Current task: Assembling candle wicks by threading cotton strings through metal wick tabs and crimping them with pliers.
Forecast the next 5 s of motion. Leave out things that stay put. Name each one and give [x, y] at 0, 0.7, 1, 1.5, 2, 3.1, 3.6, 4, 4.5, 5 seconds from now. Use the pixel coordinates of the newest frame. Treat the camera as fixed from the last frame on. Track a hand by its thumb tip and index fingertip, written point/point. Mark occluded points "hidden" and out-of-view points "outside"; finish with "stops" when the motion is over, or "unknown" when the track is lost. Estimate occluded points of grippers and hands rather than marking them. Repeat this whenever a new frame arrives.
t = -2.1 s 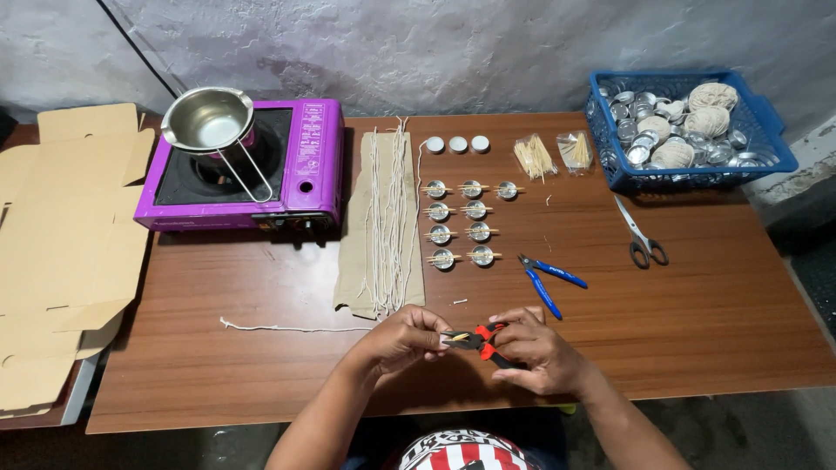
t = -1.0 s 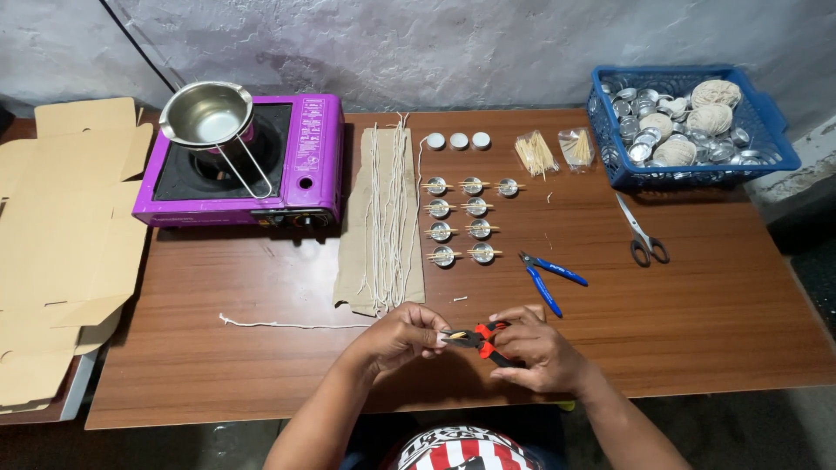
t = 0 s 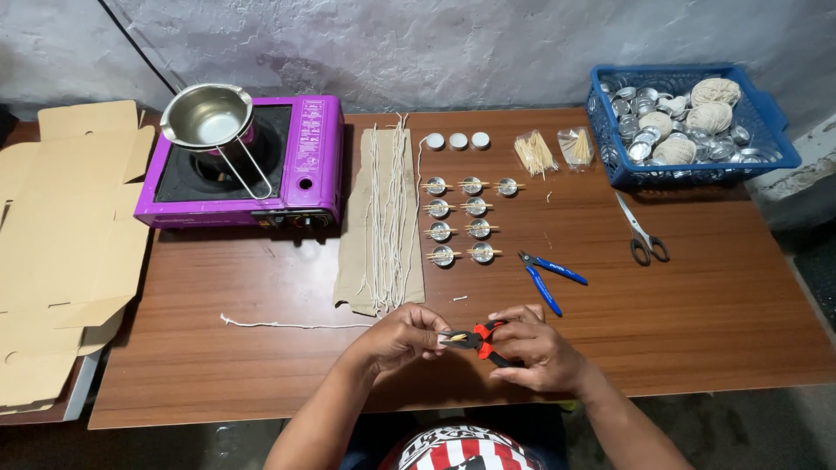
red and black needle-nose pliers: [482, 341] [480, 339] [482, 344] [482, 344] [479, 341] [474, 335] [479, 326] [598, 256] [611, 256] [610, 259]
wooden toothpick wick holder: [455, 338] [452, 340] [456, 341] [456, 340] [452, 339] [454, 311] [452, 303] [440, 294] [433, 292] [452, 303]
left hand: [442, 349]/[445, 344] [442, 351]/[444, 346] [444, 353]/[446, 347] [444, 351]/[444, 348] [442, 350]/[442, 346] [444, 316]/[447, 317] [441, 309]/[444, 308] [433, 300]/[433, 296] [420, 299]/[424, 292] [442, 309]/[444, 291]
right hand: [490, 381]/[495, 361] [489, 380]/[494, 362] [491, 385]/[503, 368] [490, 385]/[502, 369] [488, 385]/[496, 367] [477, 375]/[481, 367] [491, 358]/[499, 362] [597, 271]/[603, 284] [601, 279]/[617, 279] [465, 306]/[460, 299]

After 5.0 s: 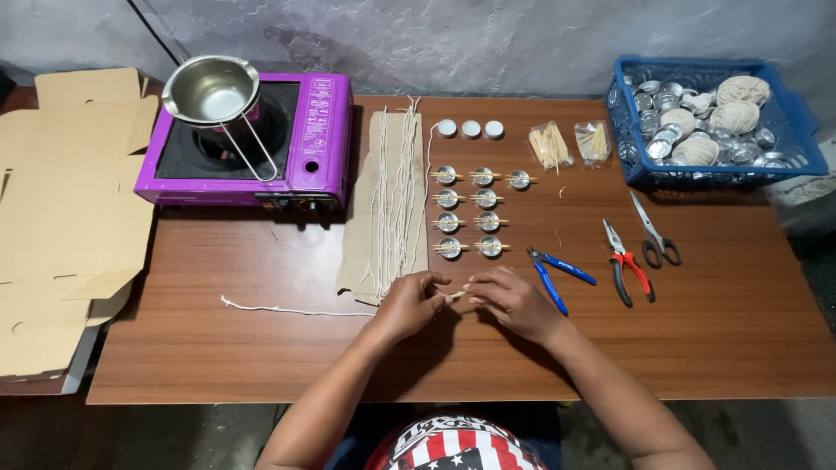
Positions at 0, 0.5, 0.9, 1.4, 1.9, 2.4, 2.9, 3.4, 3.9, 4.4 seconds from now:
wooden toothpick wick holder: [457, 295] [465, 288] [483, 279] [482, 278] [473, 281] [471, 284] [467, 288] [465, 288] stops
left hand: [446, 300]/[449, 282] [451, 293]/[456, 276] [460, 295]/[456, 292] [454, 296]/[449, 292] [457, 284]/[451, 277] [453, 287]/[442, 280] [450, 287]/[437, 283] [455, 290]/[439, 287] stops
right hand: [470, 299]/[466, 291] [483, 291]/[480, 287] [495, 281]/[493, 279] [494, 278]/[491, 278] [486, 284]/[482, 278] [487, 289]/[483, 283] [476, 293]/[480, 298] [473, 295]/[477, 301] [469, 295]/[470, 297] [465, 294]/[467, 297]

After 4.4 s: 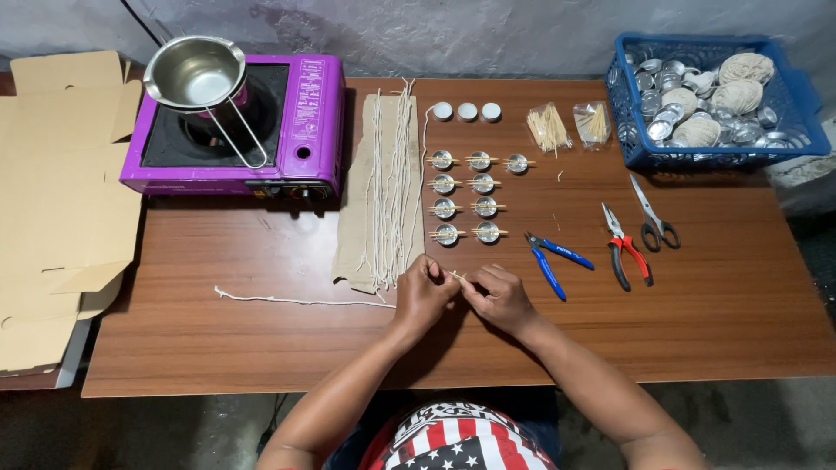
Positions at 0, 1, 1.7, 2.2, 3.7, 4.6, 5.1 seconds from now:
left hand: [450, 281]/[437, 280] [449, 283]/[451, 276] [450, 285]/[451, 279] [451, 286]/[450, 282] [447, 281]/[449, 272] [446, 281]/[448, 275] [450, 285]/[453, 271]
right hand: [461, 281]/[463, 284] [471, 280]/[465, 276] [470, 281]/[467, 276] [469, 284]/[465, 280] [470, 276]/[467, 268] [522, 234]/[517, 224] [670, 116]/[662, 110]

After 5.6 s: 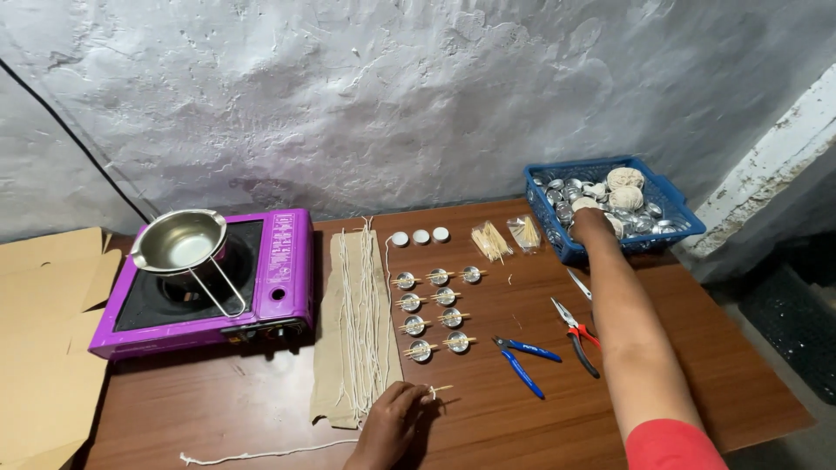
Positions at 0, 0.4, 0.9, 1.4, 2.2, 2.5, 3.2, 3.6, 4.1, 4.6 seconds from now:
wooden toothpick wick holder: [439, 389] [438, 387] [437, 386] [435, 393] [434, 390] [436, 391] [428, 375] [435, 358] [428, 364] [429, 370]
short cotton wick piece: [432, 392] [433, 390] [432, 389] [431, 395] [430, 394] [432, 394] [423, 379] [430, 359] [427, 365] [425, 371]
aluminium tealight cup: hidden hidden hidden [600, 206] [487, 297] [482, 297] stops
left hand: [427, 405]/[429, 389] [430, 404]/[428, 387] [428, 403]/[427, 385] [428, 405]/[427, 393] [427, 406]/[425, 391] [425, 406]/[425, 391] [419, 388]/[420, 371] [423, 369]/[426, 355] [422, 374]/[418, 356] [414, 377]/[419, 370]
right hand: [579, 233]/[578, 237] [573, 233]/[569, 231] [577, 229]/[565, 226] [597, 208]/[598, 201] [482, 306]/[492, 278] [476, 304]/[487, 278] [485, 300]/[482, 290] [450, 356]/[444, 345] [443, 366]/[443, 362] [442, 371]/[443, 370]

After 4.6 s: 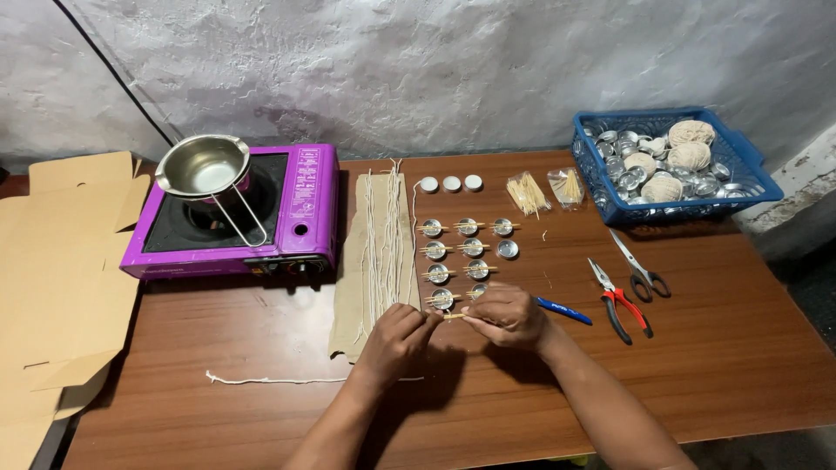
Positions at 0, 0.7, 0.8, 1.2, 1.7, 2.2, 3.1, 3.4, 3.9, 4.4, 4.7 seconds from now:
wooden toothpick wick holder: [452, 316] [457, 318] [457, 316] [457, 314] [454, 309] [446, 306] [452, 314] [487, 268] [508, 248] stops
short cotton wick piece: [448, 317] [452, 319] [451, 317] [452, 316] [448, 311] [441, 308] [447, 315] [486, 268] [509, 250] stops
right hand: [465, 319]/[466, 318] [466, 318]/[462, 316] [466, 317]/[463, 313] [465, 316]/[462, 315] [477, 295]/[472, 294] [504, 264]/[509, 252] [466, 313]/[464, 312] [503, 272]/[500, 270] [524, 247]/[523, 244] stops

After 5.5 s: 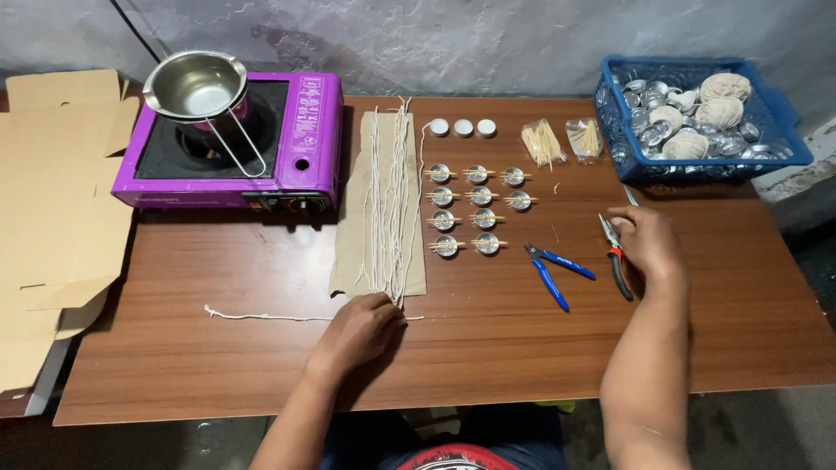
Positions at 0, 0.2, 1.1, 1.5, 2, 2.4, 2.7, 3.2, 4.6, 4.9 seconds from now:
black-handled scissors: [632, 198] [652, 229] [658, 233] [673, 228] [487, 326] [454, 336] [448, 330] [447, 329] [644, 231] [658, 224]
long cotton string: [312, 319] [313, 318] [333, 314] [332, 309] [328, 319] [333, 319] [337, 319] [333, 320] [316, 316] [318, 313]
left hand: [401, 321]/[393, 322] [399, 314]/[386, 320] [425, 303]/[420, 300] [428, 299]/[422, 296] [422, 301]/[423, 291] [431, 299]/[421, 300] [424, 305]/[424, 303] [418, 311]/[422, 306] [425, 308]/[419, 304] [430, 306]/[426, 304]
right hand: [621, 220]/[612, 213] [669, 240]/[658, 233] [649, 241]/[664, 214] [661, 242]/[671, 229] [500, 331]/[486, 324] [455, 349]/[453, 348] [444, 344]/[443, 341] [441, 346]/[440, 345] [646, 250]/[651, 225] [648, 235]/[648, 219]

